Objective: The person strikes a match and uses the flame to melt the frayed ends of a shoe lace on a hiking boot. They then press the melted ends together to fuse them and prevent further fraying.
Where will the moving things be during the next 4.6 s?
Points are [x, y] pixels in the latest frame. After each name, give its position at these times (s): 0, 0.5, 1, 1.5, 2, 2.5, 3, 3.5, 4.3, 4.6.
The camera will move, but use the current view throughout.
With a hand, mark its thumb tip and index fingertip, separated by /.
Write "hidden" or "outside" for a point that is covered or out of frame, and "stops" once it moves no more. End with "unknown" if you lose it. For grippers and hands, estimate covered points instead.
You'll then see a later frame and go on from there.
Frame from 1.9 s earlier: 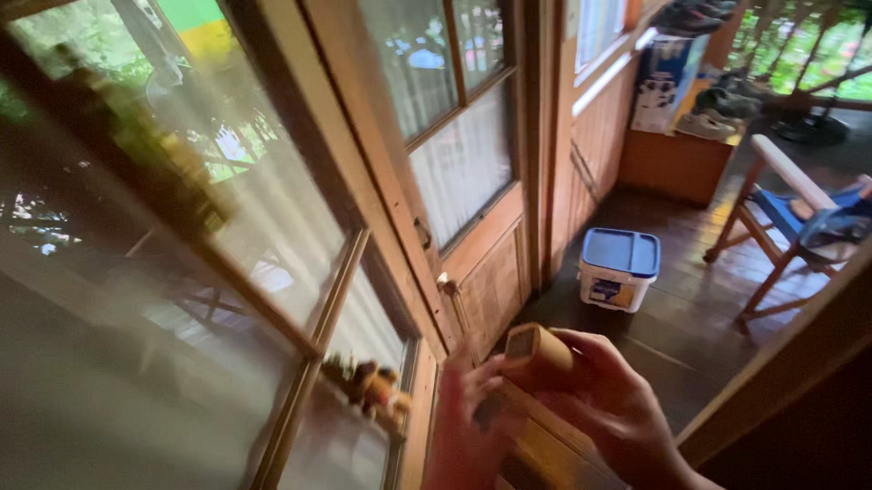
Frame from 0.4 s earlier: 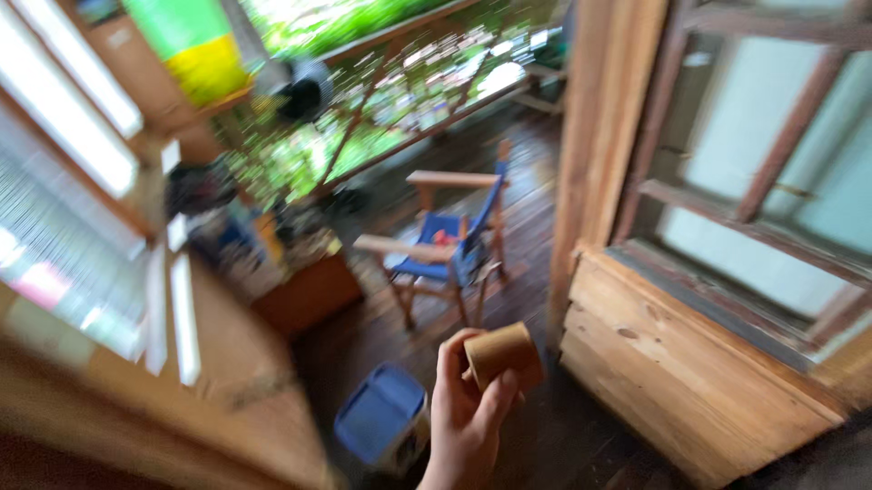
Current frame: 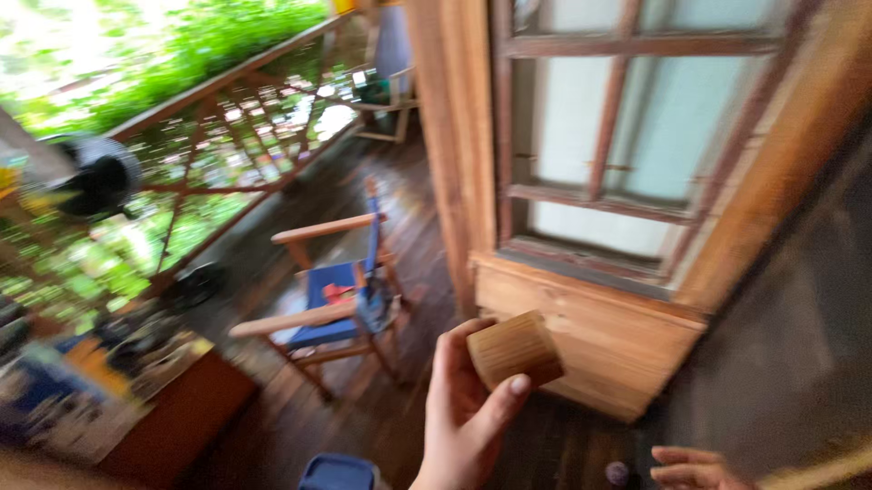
wooden matchbox: [515, 353] [821, 276] outside outside outside outside outside outside outside outside
left hand: [522, 379]/[493, 323] [818, 329]/[783, 251] outside outside outside outside outside outside outside/[839, 473] outside/[846, 471]
right hand: [663, 471]/[652, 452] outside outside outside outside outside outside outside outside outside

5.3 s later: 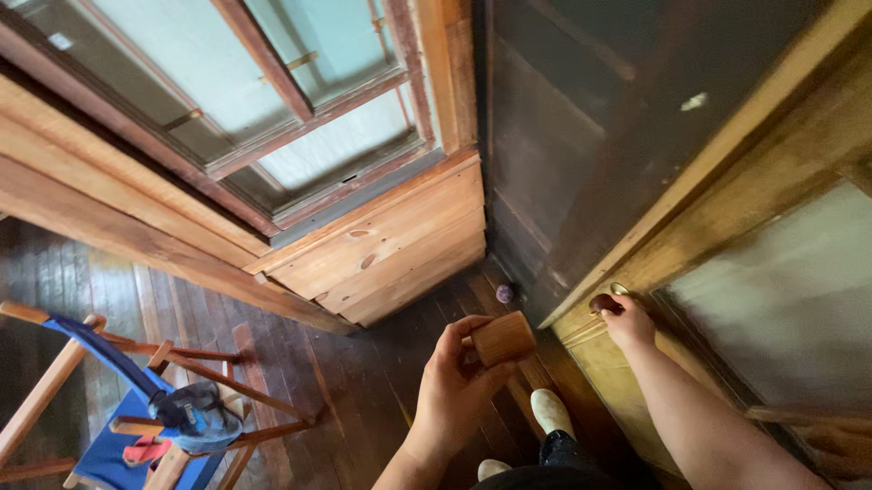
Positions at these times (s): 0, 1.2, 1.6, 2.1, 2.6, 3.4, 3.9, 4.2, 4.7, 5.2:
wooden matchbox: [503, 339] outside outside outside outside outside outside outside outside outside
left hand: [510, 371]/[490, 322] outside outside outside outside outside outside outside outside outside
right hand: [601, 310]/[613, 295] outside outside outside outside outside outside outside outside outside

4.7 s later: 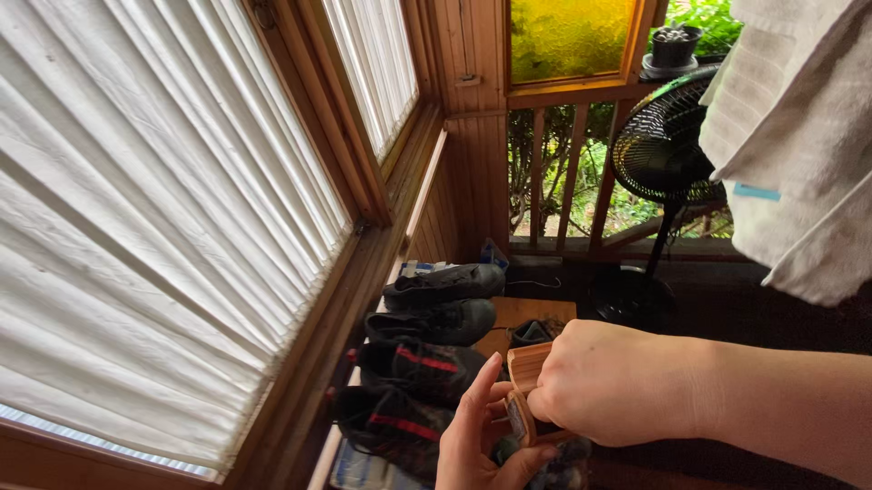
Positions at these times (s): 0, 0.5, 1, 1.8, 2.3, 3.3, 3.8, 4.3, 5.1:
wooden matchbox: [529, 397] [598, 387] [559, 441] [519, 442] [521, 420] outside outside outside outside
matchstick: hidden hidden hidden [528, 409] [525, 393] outside [475, 476] [469, 475] [488, 470]
left hand: [553, 445]/[496, 359] [635, 432]/[552, 362] [578, 480]/[502, 426] [518, 459]/[494, 434] [515, 432]/[500, 411] outside outside outside outside
right hand: [575, 416]/[583, 411] [646, 397]/[637, 389] [569, 408]/[563, 407] [531, 405]/[531, 407] [528, 389]/[526, 389] outside [477, 481]/[477, 485] [471, 478]/[473, 481] [489, 462]/[490, 458]

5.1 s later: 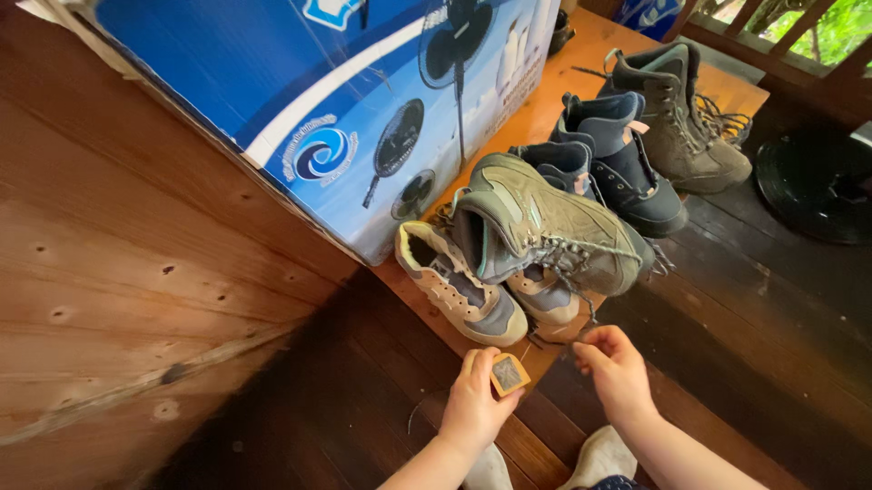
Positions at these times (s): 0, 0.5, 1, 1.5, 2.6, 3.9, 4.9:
wooden matchbox: [508, 374] [507, 373] [512, 374] [507, 376] [528, 385] [641, 381] [641, 381]
matchstick: [567, 353] hidden hidden hidden [613, 303] [659, 244] [639, 247]
gray-green boot lace: [561, 265] [561, 265] [561, 265] [561, 265] [561, 265] [597, 289] [566, 270]
left hand: [519, 390]/[498, 352] [519, 389]/[496, 351] [526, 394]/[493, 344] [524, 393]/[502, 349] [518, 391]/[490, 346] [612, 260]/[625, 259] [550, 245]/[564, 246]
right hand: [576, 344]/[579, 339] [559, 320]/[570, 329] [592, 326]/[595, 329] [533, 391]/[512, 367] [632, 319]/[649, 304] [666, 261]/[678, 258] [650, 263]/[663, 265]

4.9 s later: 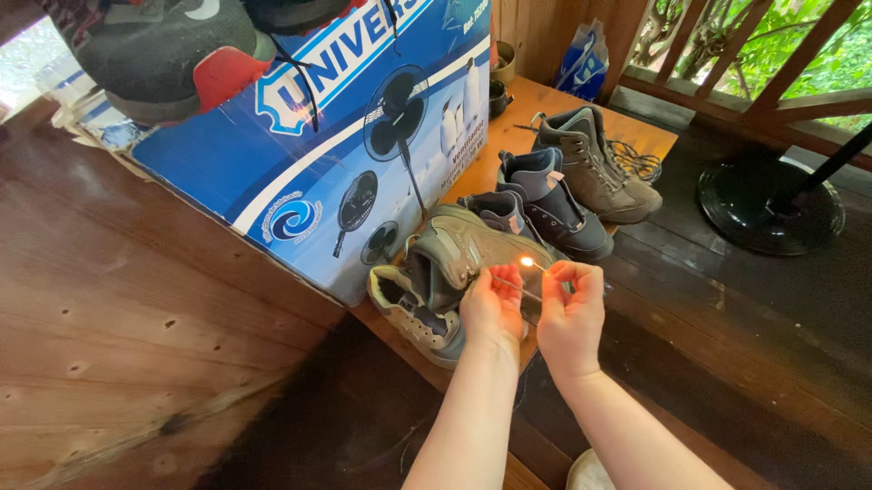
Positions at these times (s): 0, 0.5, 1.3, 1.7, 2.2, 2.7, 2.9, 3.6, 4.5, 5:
matchstick: [537, 267] [528, 275] [528, 268] [507, 260] [495, 263] [491, 266] [491, 265] [494, 267] [523, 281] [556, 355]
gray-green boot lace: [520, 290] [526, 309] [483, 293] [486, 299] [489, 299] [469, 306] [483, 300] [498, 285] [489, 354] [467, 339]
left hand: [483, 272]/[495, 271] [497, 283]/[516, 284] [485, 313]/[489, 320] [488, 318]/[492, 325] [483, 313]/[478, 335] [458, 319]/[468, 340] [487, 309]/[490, 317] [511, 293]/[508, 317] [472, 332]/[491, 311] [454, 336]/[471, 354]
right hand: [549, 279]/[558, 280] [538, 291]/[550, 291] [543, 276]/[553, 270] [512, 269]/[526, 266] [506, 272]/[520, 269] [502, 277]/[516, 272] [502, 275]/[514, 273] [504, 277]/[517, 277] [536, 298]/[547, 297] [569, 366]/[579, 360]

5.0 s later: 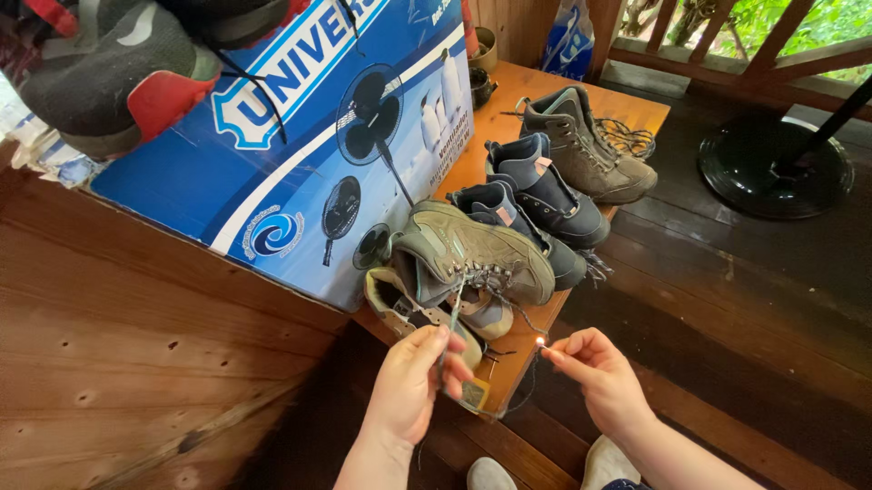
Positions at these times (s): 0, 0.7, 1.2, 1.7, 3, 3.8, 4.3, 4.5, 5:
matchstick: [544, 344] [598, 295] [651, 249] [641, 252] [637, 229] [628, 205] [642, 183] [648, 174] [718, 144]
gray-green boot lace: [450, 333] [525, 325] [590, 341] [640, 321] [645, 322] [613, 335] [571, 344] [560, 337] [579, 300]
left hand: [437, 331]/[455, 348] [422, 271]/[435, 271] [483, 304]/[448, 288] [616, 333]/[619, 338] [647, 294]/[647, 320] [583, 385]/[581, 403] [475, 437]/[471, 459] [440, 444]/[435, 463] [417, 396]/[413, 394]
right hand: [557, 353]/[567, 347] [608, 307]/[622, 310] [663, 262]/[687, 264] [656, 264]/[681, 266] [655, 245]/[675, 257] [647, 210]/[659, 220] [661, 183]/[673, 196] [663, 176]/[676, 186] [746, 155]/[750, 170]

